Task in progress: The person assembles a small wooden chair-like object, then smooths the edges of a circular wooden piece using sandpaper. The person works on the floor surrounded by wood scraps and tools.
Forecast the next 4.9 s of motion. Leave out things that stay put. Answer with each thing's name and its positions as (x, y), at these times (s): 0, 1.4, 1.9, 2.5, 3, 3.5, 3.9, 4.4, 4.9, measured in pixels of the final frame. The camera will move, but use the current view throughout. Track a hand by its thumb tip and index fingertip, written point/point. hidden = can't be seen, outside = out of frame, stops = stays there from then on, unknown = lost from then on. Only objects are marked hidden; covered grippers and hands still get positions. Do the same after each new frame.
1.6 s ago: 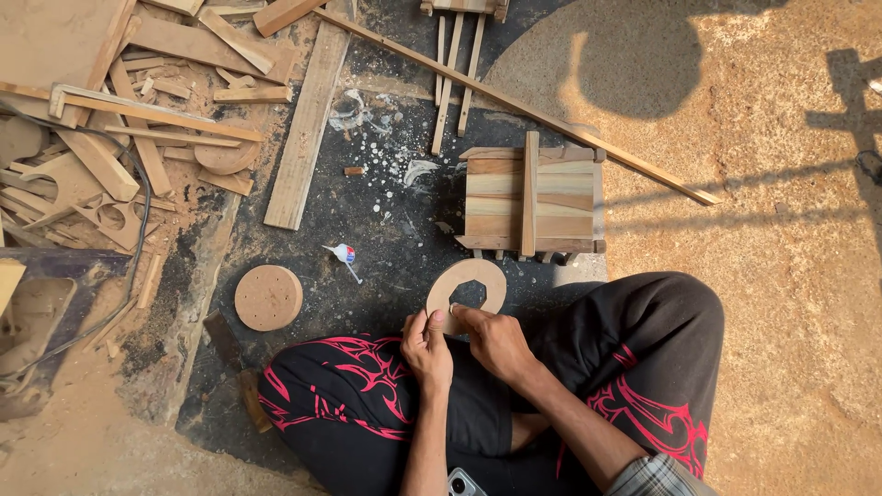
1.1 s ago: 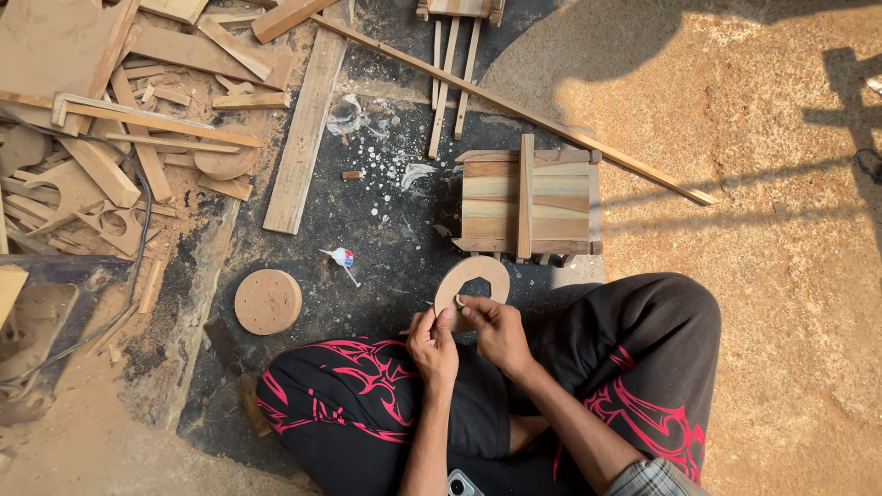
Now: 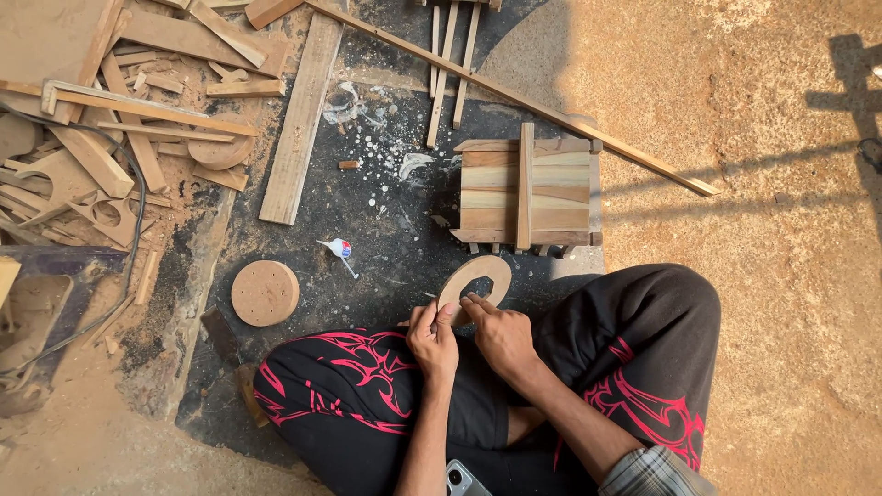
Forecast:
wooden ring with octagonal hole: (474, 288) (462, 283) (482, 283) (472, 284) (465, 287) (468, 291) (489, 282) stops
small folded piece of sandpaper: (464, 299) (450, 309) (466, 309) (456, 311) hidden hidden hidden hidden hidden
left hand: (446, 302)/(442, 298) (434, 301)/(435, 295) (455, 297)/(454, 290) (444, 300)/(446, 296) (437, 302)/(438, 300) (440, 301)/(438, 301) (460, 301)/(457, 300) stops
right hand: (482, 313)/(466, 297) (459, 317)/(449, 300) (466, 309)/(462, 290) (464, 316)/(458, 300) (459, 312)/(451, 302) (461, 321)/(451, 309) (472, 281)/(463, 285) (478, 281)/(470, 283) (473, 294)/(471, 286)

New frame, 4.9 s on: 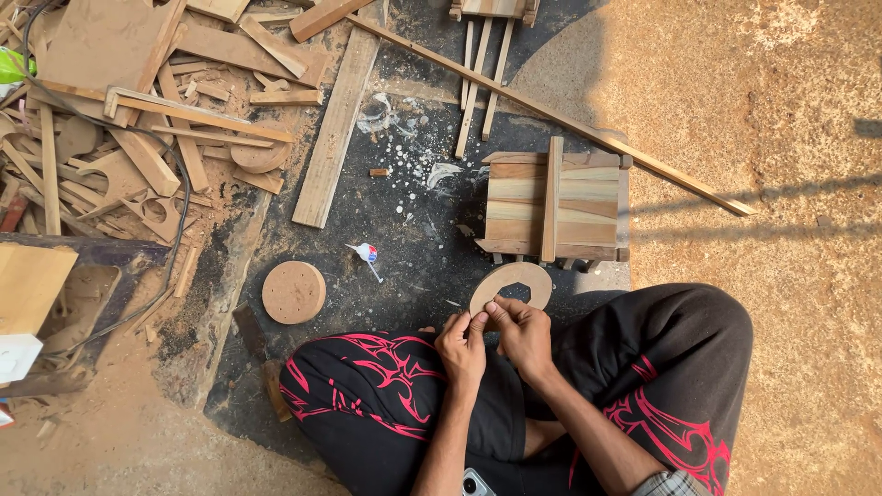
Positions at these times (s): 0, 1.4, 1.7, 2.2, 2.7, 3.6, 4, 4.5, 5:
wooden ring with octagonal hole: (511, 293) (504, 288) (494, 294) (487, 294) (486, 289) (496, 295) (483, 296) stops
small folded piece of sandpaper: hidden (486, 307) (486, 310) (473, 310) (486, 310) (488, 312) (505, 304) (508, 293) (484, 311)
left hand: (483, 311)/(478, 312) (476, 310)/(473, 310) (466, 309)/(463, 306) (461, 305)/(456, 302) (458, 305)/(459, 298) (468, 309)/(462, 303) (460, 308)/(455, 302) (474, 315)/(463, 296) (466, 310)/(459, 296)
right hand: (493, 306)/(491, 298) (495, 315)/(488, 302) (506, 326)/(493, 308) (488, 325)/(482, 313) (501, 313)/(491, 306) (493, 315)/(489, 303) (510, 301)/(499, 298) (515, 290)/(507, 286) (498, 309)/(490, 297)

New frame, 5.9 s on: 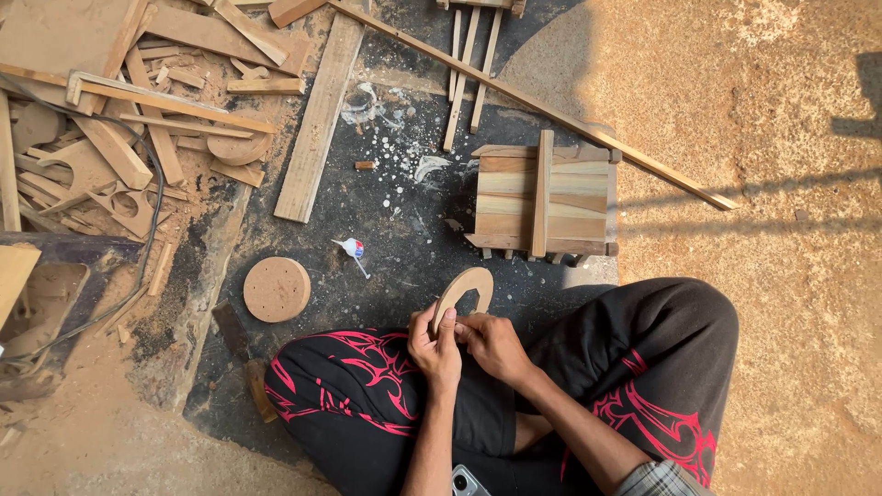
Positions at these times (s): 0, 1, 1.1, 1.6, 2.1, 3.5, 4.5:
small folded piece of sandpaper: hidden (476, 304) (473, 306) (461, 315) (474, 311) (478, 300) (466, 312)
left hand: (450, 309)/(443, 302) (444, 306)/(441, 299) (444, 307)/(441, 301) (445, 306)/(442, 299) (439, 306)/(436, 299) (436, 301)/(435, 292) (445, 269)/(454, 268)
right hand: (457, 327)/(454, 327) (491, 300)/(485, 312) (483, 305)/(474, 315) (467, 324)/(468, 307) (484, 301)/(475, 313) (483, 304)/(479, 295) (477, 321)/(471, 306)

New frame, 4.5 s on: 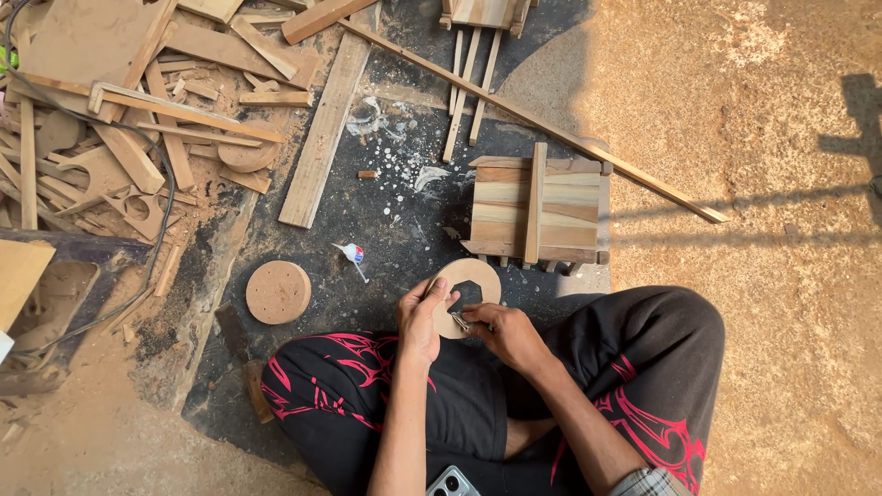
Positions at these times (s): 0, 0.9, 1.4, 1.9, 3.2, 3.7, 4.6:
small folded piece of sandpaper: (460, 320) (461, 309) (462, 303) (469, 301) (465, 298) (445, 305) (448, 309)
left hand: (441, 277)/(450, 276) (446, 294)/(458, 288) (447, 297)/(453, 289) (452, 299)/(452, 283) (413, 300)/(426, 283) (430, 302)/(445, 299) (435, 301)/(447, 292)
right hand: (471, 329)/(466, 314) (462, 315)/(451, 307) (463, 311)/(454, 305) (470, 304)/(460, 301) (474, 306)/(467, 299) (448, 315)/(448, 303) (447, 329)/(445, 314)

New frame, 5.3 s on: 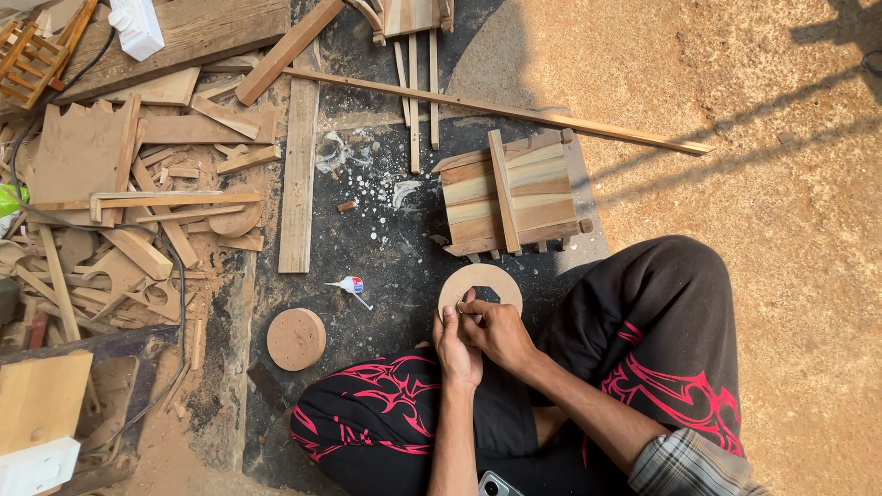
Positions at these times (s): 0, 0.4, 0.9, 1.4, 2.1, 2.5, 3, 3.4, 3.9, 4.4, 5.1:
wooden ring with octagonal hole: (481, 299) (484, 303) (485, 297) (486, 301) (493, 297) (500, 294) (489, 295) (497, 298) (499, 302) (496, 303) (503, 308)
small folded piece of sandpaper: (462, 309) (466, 300) (468, 302) (485, 304) (476, 290) (484, 286) (501, 286) (486, 303) (483, 301) hidden hidden
left hand: (446, 306)/(459, 291) (448, 308)/(459, 294) (449, 307)/(462, 292) (454, 303)/(467, 289) (456, 304)/(467, 292) (468, 303)/(477, 293) (460, 306)/(470, 291) (465, 305)/(473, 293) (470, 306)/(478, 298) (467, 306)/(475, 295) (477, 309)/(483, 307)
right hand: (463, 316)/(460, 304) (466, 314)/(465, 299) (472, 325)/(465, 308) (494, 310)/(488, 298) (480, 310)/(475, 291) (485, 302)/(485, 281) (511, 289)/(506, 274) (486, 304)/(480, 294) (495, 303)/(484, 291) (499, 298)/(494, 288) (499, 302)/(500, 292)

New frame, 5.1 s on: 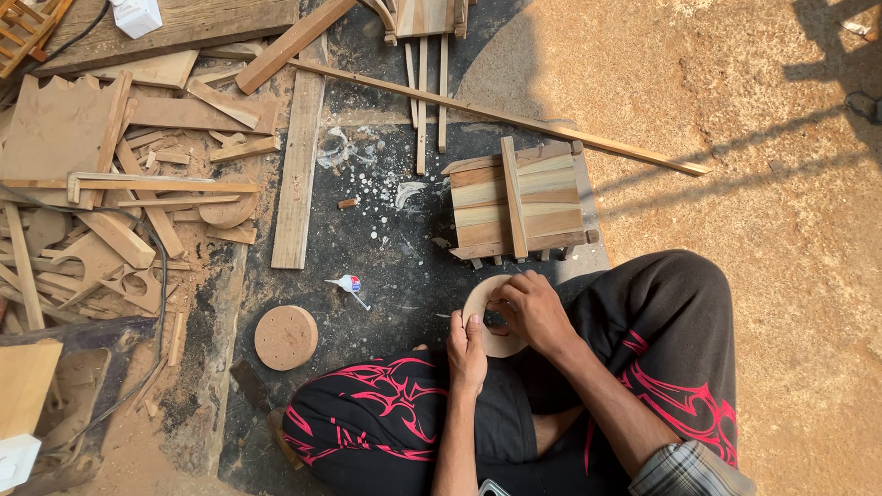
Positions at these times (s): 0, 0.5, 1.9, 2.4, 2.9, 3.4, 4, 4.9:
wooden ring with octagonal hole: (498, 316) (496, 319) (487, 318) (482, 319) (478, 317) (467, 311) (471, 316) (478, 319)
small folded piece of sandpaper: hidden (511, 280) hidden hidden (498, 287) (481, 309) (490, 294) (487, 311)
left hand: (472, 315)/(477, 314) (470, 315)/(479, 312) (461, 315)/(470, 314) (459, 316)/(467, 314) (450, 314)/(461, 308) (439, 314)/(449, 303) (441, 315)/(453, 307) (457, 317)/(464, 312)
right hand: (496, 309)/(497, 299) (512, 277)/(520, 281) (493, 304)/(504, 297) (487, 305)/(497, 299) (500, 289)/(509, 291) (481, 314)/(494, 310) (488, 293)/(506, 296) (486, 312)/(506, 313)

